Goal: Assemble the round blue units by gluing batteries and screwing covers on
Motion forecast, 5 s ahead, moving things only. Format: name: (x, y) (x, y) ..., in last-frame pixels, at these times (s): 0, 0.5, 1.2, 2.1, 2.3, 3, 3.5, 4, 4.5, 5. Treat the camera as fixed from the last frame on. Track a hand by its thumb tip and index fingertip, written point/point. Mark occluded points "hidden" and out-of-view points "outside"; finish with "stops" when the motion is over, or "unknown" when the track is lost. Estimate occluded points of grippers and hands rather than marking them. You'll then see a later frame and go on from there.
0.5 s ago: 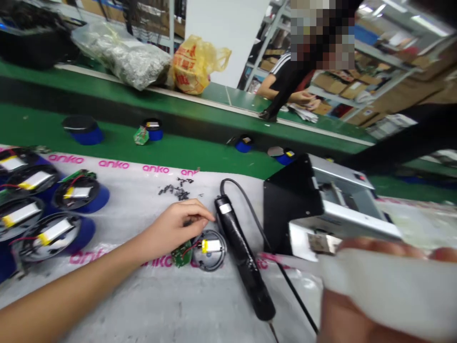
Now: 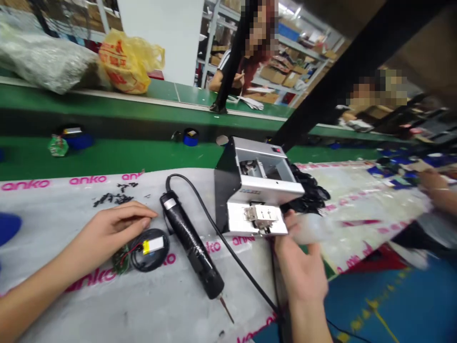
round blue unit: (150, 250) (150, 250) (133, 261) (133, 273) (129, 277) (136, 275) (137, 273) (133, 273) (144, 252) (142, 264)
white glue bottle with pink nozzle: (313, 230) (304, 235) stops
round green and grey circuit board: (123, 260) (123, 260) (107, 293) (140, 265) (132, 266) (137, 260) (141, 252) (141, 254) (160, 252) (158, 251)
left hand: (151, 220)/(157, 221) (110, 225)/(115, 219) (118, 239)/(121, 234) (114, 236)/(120, 232) (109, 242)/(116, 238) (102, 249)/(113, 246) (115, 245)/(119, 242) (111, 250)/(118, 238) (135, 276)/(147, 231) (136, 260)/(156, 239)
right hand: (304, 235)/(299, 214) (137, 282)/(109, 260) (99, 304)/(85, 262) (127, 248)/(129, 232) (123, 266)/(104, 255) (129, 255)/(127, 248) (133, 249)/(128, 246) (137, 260)/(123, 234) (144, 269)/(142, 239) (134, 266)/(141, 243)

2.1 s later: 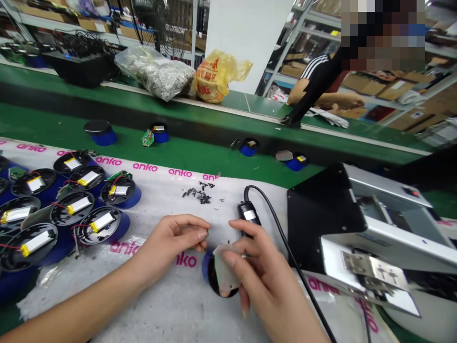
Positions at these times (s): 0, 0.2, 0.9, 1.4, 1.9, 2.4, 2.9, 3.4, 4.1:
round blue unit: (220, 272) (220, 275) (220, 275) (222, 274) (221, 273) (219, 253) (219, 265) stops
round green and grey circuit board: (227, 268) (223, 266) (221, 260) (225, 255) (226, 257) (241, 262) (244, 261) (239, 273) (227, 265)
left hand: (211, 232)/(211, 228) (215, 238)/(214, 234) (210, 242)/(214, 242) (213, 241)/(215, 239) (216, 246)/(218, 237) (221, 276)/(229, 235) (229, 263)/(236, 246) (230, 251)/(233, 244) (225, 288)/(235, 240)
right hand: (228, 250)/(221, 232) (223, 265)/(209, 248) (224, 255)/(218, 247) (226, 250)/(221, 245) (229, 263)/(221, 233) (235, 275)/(231, 244) (234, 271)/(233, 248) (238, 288)/(232, 256) (231, 277)/(220, 259)

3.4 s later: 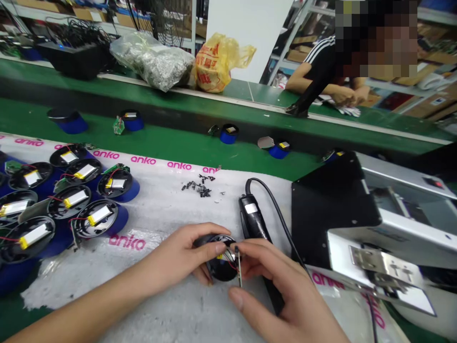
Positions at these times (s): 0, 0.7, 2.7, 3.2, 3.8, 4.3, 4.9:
round blue unit: (220, 257) (219, 255) hidden hidden (249, 290) (245, 288) (239, 284)
round green and grey circuit board: (239, 267) (225, 257) hidden hidden (252, 290) (249, 290) hidden
round black cover: hidden hidden hidden hidden (311, 335) (287, 315) (251, 297)
left hand: (229, 245)/(233, 238) (223, 283)/(235, 233) unknown
right hand: (237, 283)/(231, 250) (230, 271)/(219, 253) outside unknown

